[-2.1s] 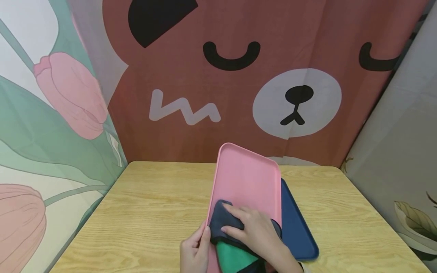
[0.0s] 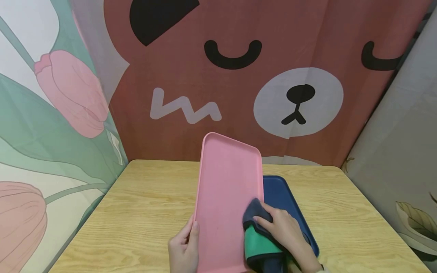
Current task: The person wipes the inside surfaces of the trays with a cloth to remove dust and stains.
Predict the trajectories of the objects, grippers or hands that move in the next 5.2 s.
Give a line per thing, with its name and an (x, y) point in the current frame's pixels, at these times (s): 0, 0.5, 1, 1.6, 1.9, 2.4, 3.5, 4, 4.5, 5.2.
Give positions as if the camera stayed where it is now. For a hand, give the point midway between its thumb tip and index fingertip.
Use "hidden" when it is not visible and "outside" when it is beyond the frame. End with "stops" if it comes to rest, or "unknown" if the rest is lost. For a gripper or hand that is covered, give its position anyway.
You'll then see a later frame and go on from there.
green and dark gray cloth: (262, 237) (262, 238) (259, 238) (251, 240) (244, 242) (235, 245) (225, 258) (224, 260) (225, 263) (235, 262)
right hand: (258, 211) (257, 211) (253, 212) (242, 214) (235, 216) (226, 221) (210, 237) (208, 241) (210, 244) (224, 241)

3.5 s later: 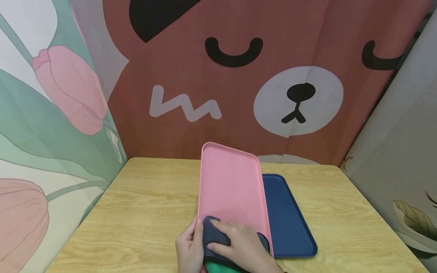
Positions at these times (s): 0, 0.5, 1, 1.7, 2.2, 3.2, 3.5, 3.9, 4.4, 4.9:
green and dark gray cloth: (225, 256) (224, 258) (226, 260) (235, 260) (246, 260) (268, 254) (269, 255) (274, 254) (282, 252) (290, 252)
right hand: (210, 235) (209, 239) (210, 242) (224, 239) (233, 237) (258, 233) (259, 233) (262, 229) (275, 225) (286, 224)

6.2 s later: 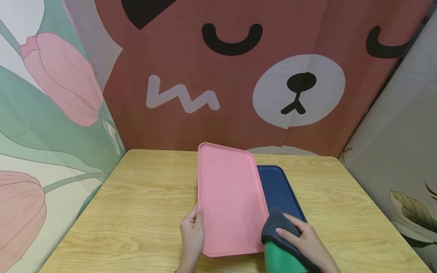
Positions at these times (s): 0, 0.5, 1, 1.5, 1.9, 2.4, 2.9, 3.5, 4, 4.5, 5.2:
pink rectangular tray: (231, 199) (234, 200) (237, 200) (238, 200) (241, 202) (243, 201) (246, 202) (248, 202) (249, 201) (252, 200) (255, 199)
green and dark gray cloth: (284, 245) (283, 246) (283, 246) (283, 246) (283, 247) (280, 247) (277, 245) (276, 246) (274, 246) (272, 246) (269, 245)
left hand: (202, 204) (205, 204) (209, 203) (211, 203) (213, 203) (217, 205) (220, 205) (224, 208) (225, 207) (224, 209) (230, 202)

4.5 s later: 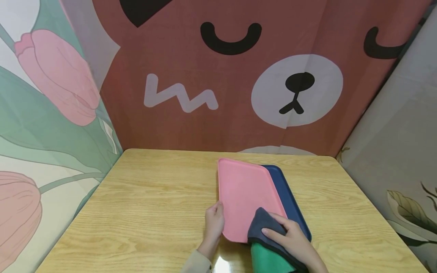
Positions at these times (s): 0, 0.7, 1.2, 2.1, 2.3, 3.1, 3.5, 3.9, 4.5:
pink rectangular tray: (251, 200) (254, 199) (257, 198) (262, 199) (263, 199) (266, 200) (267, 201) stops
green and dark gray cloth: (270, 246) (268, 245) (266, 245) (262, 247) (263, 246) (260, 248) (257, 248) (255, 249) (251, 248)
left hand: (223, 209) (229, 202) (230, 200) (235, 199) (236, 199) (241, 205) (241, 211) (238, 216) (237, 217)
right hand: (264, 221) (261, 221) (258, 221) (255, 222) (256, 222) (253, 224) (250, 225) (248, 226) (244, 224)

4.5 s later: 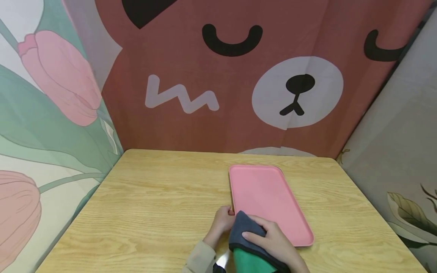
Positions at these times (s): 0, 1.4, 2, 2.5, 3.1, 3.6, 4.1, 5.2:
green and dark gray cloth: (252, 249) (238, 238) (232, 231) (225, 222) (213, 208) (207, 204) (202, 205) hidden
left hand: (238, 218) (210, 212) (198, 209) (188, 203) (179, 204) stops
right hand: (245, 225) (231, 207) (226, 200) (218, 189) (211, 174) (205, 169) (205, 176) unknown

